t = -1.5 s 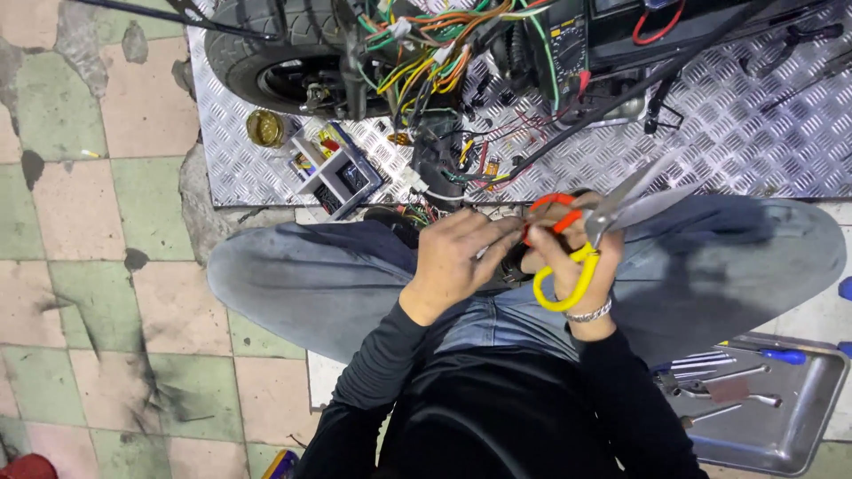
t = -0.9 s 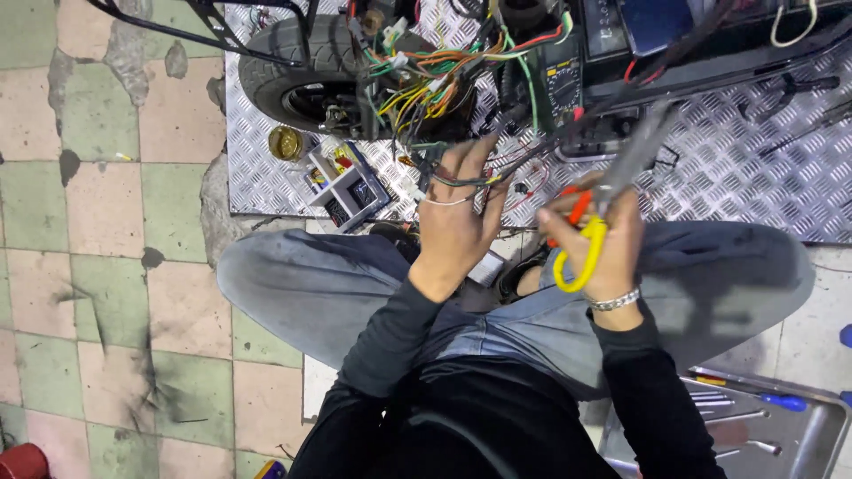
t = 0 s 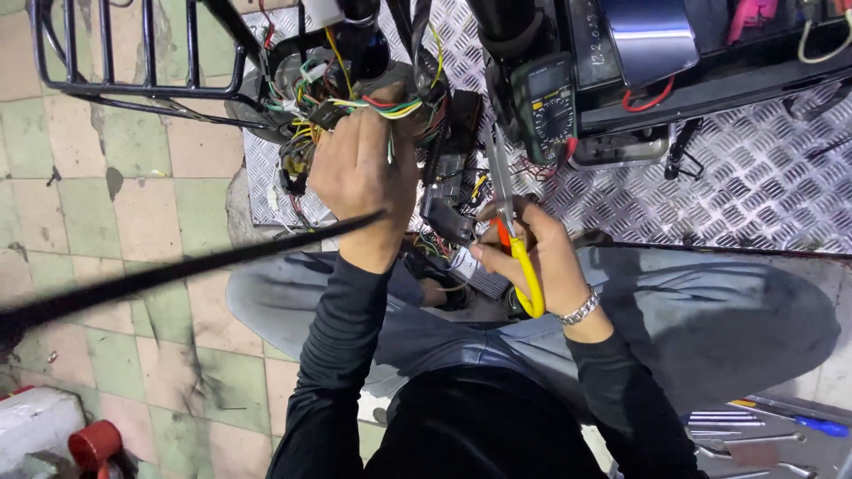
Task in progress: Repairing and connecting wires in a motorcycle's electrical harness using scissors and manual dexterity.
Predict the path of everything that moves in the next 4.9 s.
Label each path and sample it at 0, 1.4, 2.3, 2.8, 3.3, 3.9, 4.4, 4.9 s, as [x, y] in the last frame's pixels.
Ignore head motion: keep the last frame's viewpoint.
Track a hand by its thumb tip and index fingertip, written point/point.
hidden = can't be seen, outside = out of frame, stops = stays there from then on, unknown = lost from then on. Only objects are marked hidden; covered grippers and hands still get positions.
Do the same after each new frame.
scissors with yellow and orange handles: [510, 220] [492, 208] [474, 209] [467, 212] [465, 215] [467, 220] [484, 211] [483, 210]
multicolored wiring harness: [362, 112] [360, 133] [365, 140] [370, 139] [371, 130] [361, 132] [357, 129] [350, 128]
short thin brown wire: hidden [442, 280] [434, 288] [419, 305] [428, 284] hidden hidden hidden
left hand: [406, 106]/[395, 104] [401, 88]/[389, 83] [397, 125]/[390, 95] [394, 138]/[391, 113] [407, 140]/[401, 117] [405, 134]/[401, 128] [405, 127]/[399, 126] [406, 129]/[394, 128]
right hand: [476, 254]/[490, 215] [468, 256]/[464, 213] [463, 264]/[451, 237] [456, 278]/[443, 247] [451, 261]/[443, 247] [439, 230]/[455, 263] [463, 216]/[492, 216] [463, 232]/[478, 248]

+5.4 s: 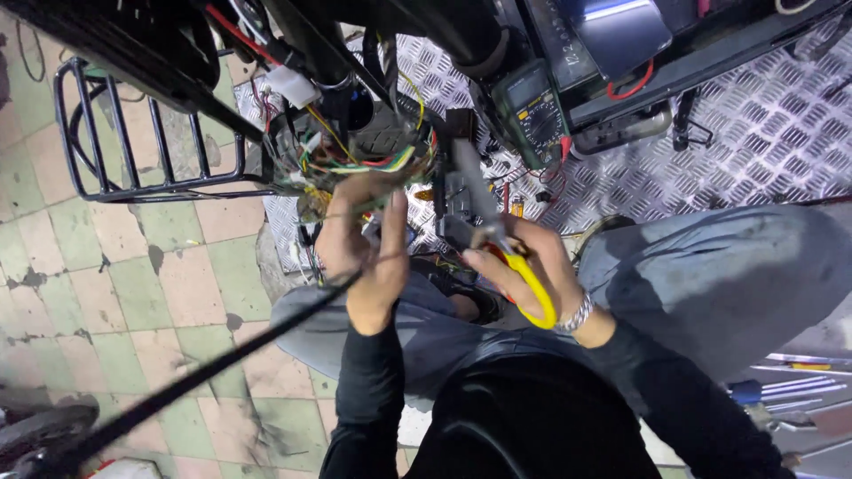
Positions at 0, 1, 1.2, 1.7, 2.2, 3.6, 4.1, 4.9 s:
scissors with yellow and orange handles: [495, 229] [488, 136] [482, 141] [490, 129] [533, 194] [501, 225] [519, 117] [499, 119]
multicolored wiring harness: [357, 165] [387, 137] [386, 137] [389, 139] [386, 137] [381, 145] [395, 171] [380, 163]
left hand: [401, 187]/[397, 182] [439, 144]/[439, 147] [440, 156]/[434, 161] [441, 158]/[438, 161] [433, 146]/[428, 149] [422, 151]/[424, 154] [443, 245]/[448, 239] [379, 201]/[373, 167]
right hand: [473, 258]/[474, 253] [426, 153]/[445, 109] [433, 153]/[445, 122] [442, 148]/[452, 126] [516, 219]/[511, 213] [483, 235]/[493, 250] [468, 150]/[483, 119] [450, 165]/[470, 117]

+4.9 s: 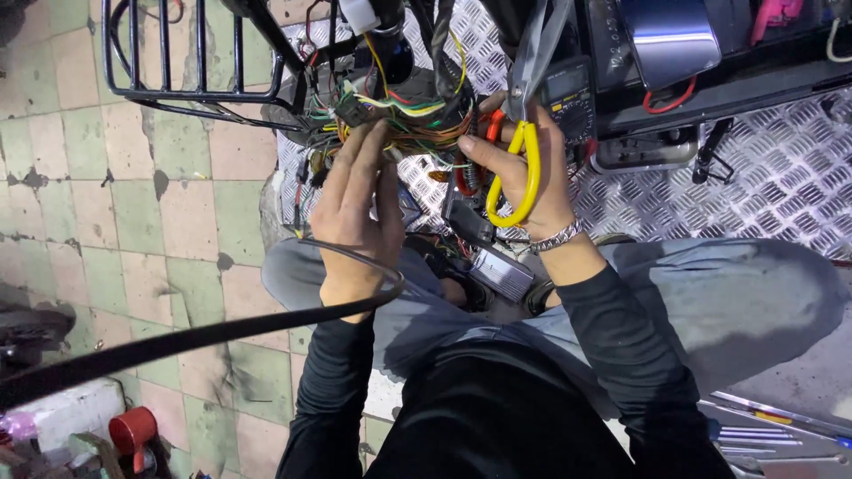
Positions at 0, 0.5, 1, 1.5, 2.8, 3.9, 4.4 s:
scissors with yellow and orange handles: [516, 109] [517, 116] [520, 111] [527, 100] [509, 158] [349, 143] [334, 145]
multicolored wiring harness: [393, 126] [403, 139] [410, 148] [415, 140] [390, 150] [388, 131] [417, 128]
left hand: [385, 161]/[385, 124] [390, 123]/[407, 117] [376, 115]/[365, 124] [385, 104]/[374, 105] [352, 127]/[357, 115] [377, 199]/[373, 179] [415, 154]/[402, 115]
right hand: [461, 145]/[489, 103] [467, 154]/[486, 110] [465, 157]/[484, 107] [478, 134]/[486, 106] [433, 157]/[468, 113] [377, 171]/[327, 129] [352, 171]/[317, 130]

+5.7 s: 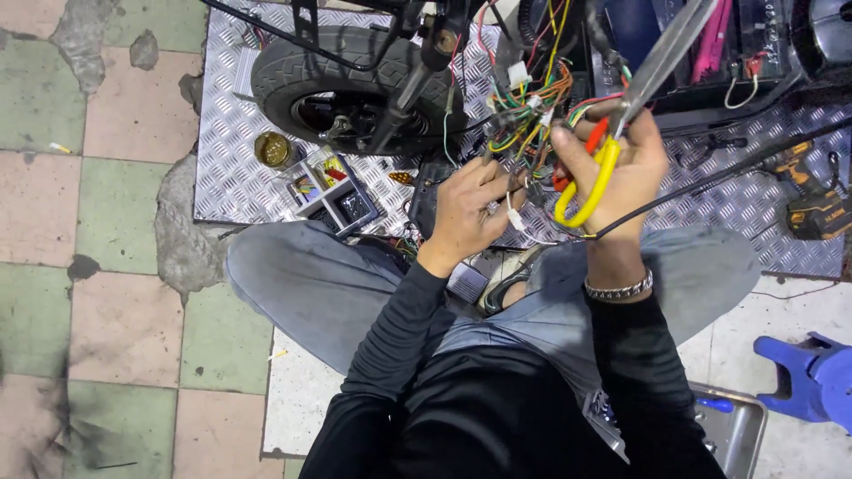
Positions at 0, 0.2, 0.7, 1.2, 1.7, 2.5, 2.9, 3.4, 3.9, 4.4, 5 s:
scissors with yellow and orange handles: [622, 117] [643, 130] [672, 146] [666, 128] [632, 118] [691, 89] [682, 96] [686, 119] [624, 161] [651, 171] [675, 155]
multicolored wiring harness: [532, 117] [541, 114] [560, 114] [594, 82] [594, 85] [591, 94] [581, 99] [600, 106] [548, 106] [526, 100] [520, 98]
left hand: [524, 184]/[525, 187] [510, 160]/[506, 150] [517, 162]/[518, 149] [564, 118]/[561, 99] [560, 113]/[561, 94] [557, 163]/[572, 133] [584, 195]/[574, 183] [599, 33]/[610, 9] [553, 57]/[548, 68] [487, 152]/[485, 154] [597, 236]/[590, 224]
right hand: [564, 132]/[600, 112] [580, 148]/[617, 127] [601, 148]/[649, 129] [610, 133]/[660, 99] [579, 123]/[617, 87] [615, 119]/[655, 82] [598, 131]/[656, 90] [599, 144]/[662, 104] [563, 152]/[616, 129] [596, 169]/[634, 152] [640, 162]/[659, 150]

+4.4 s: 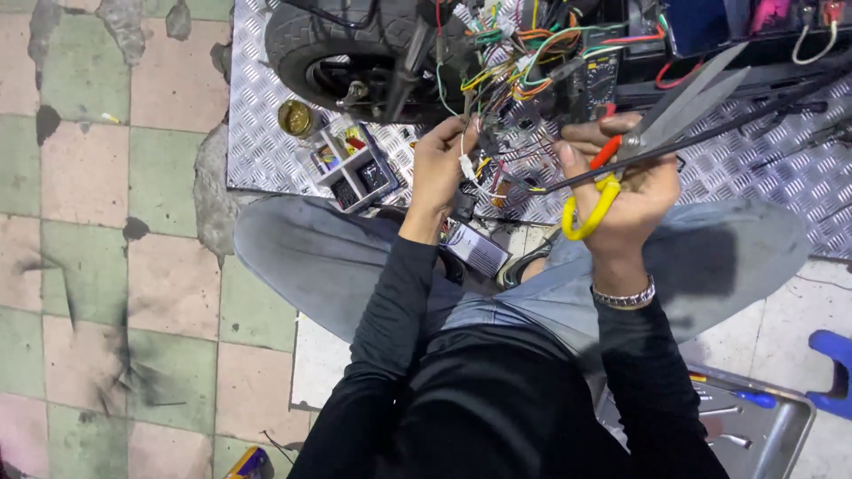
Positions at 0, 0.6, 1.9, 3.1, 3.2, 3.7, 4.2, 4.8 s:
scissors with yellow and orange handles: [631, 149] [687, 128] [617, 13] [618, 28] [631, 21] [618, 81] [612, 73] [610, 76]
multicolored wiring harness: [513, 64] [505, 61] [475, 34] [480, 52] [478, 52] [486, 43] stops
left hand: [473, 123]/[474, 125] [584, 220]/[578, 206] outside outside [620, 5]/outside outside outside outside
right hand: [570, 145]/[613, 126] [643, 136]/[669, 122] [565, 53]/[595, 6] [571, 57]/[601, 11] [585, 59]/[620, 2] [596, 107]/[604, 70] [599, 85]/[588, 83] [593, 93]/[597, 84]

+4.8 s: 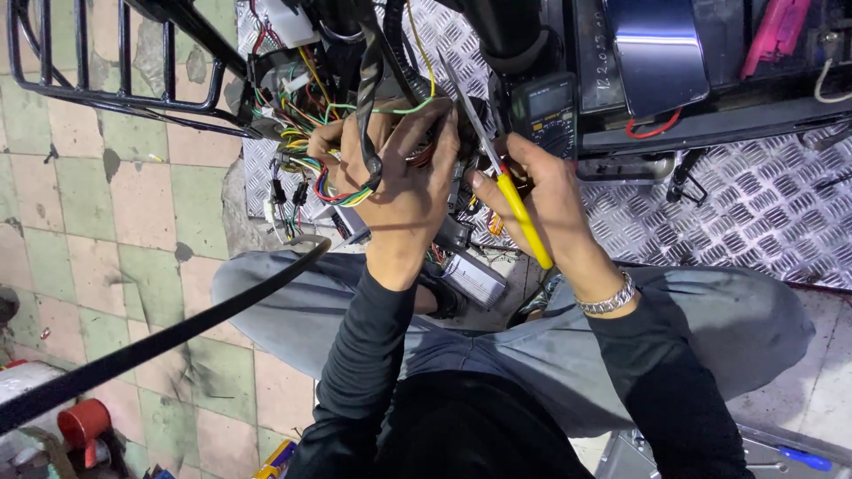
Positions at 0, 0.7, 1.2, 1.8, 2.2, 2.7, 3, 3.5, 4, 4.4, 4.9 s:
scissors with yellow and orange handles: [497, 162] [494, 166] [496, 162] [503, 172] [497, 171] [488, 181] [490, 175] [493, 174] [488, 149] [492, 149] [504, 155]
left hand: [453, 117]/[448, 102] [457, 118]/[449, 102] [459, 120]/[448, 103] [462, 130]/[445, 106] [460, 130]/[445, 110] [459, 127]/[445, 105] [455, 130]/[447, 114] [466, 119]/[454, 104] [451, 122]/[446, 121] stops
right hand: [476, 185]/[486, 171] [477, 191]/[492, 178] [478, 184]/[489, 181] [490, 212]/[506, 163] [493, 213]/[497, 164] [482, 203]/[486, 196] [475, 200]/[490, 168] [482, 197]/[494, 166] [496, 160]/[494, 131] [497, 156]/[496, 128] [504, 176]/[518, 145]

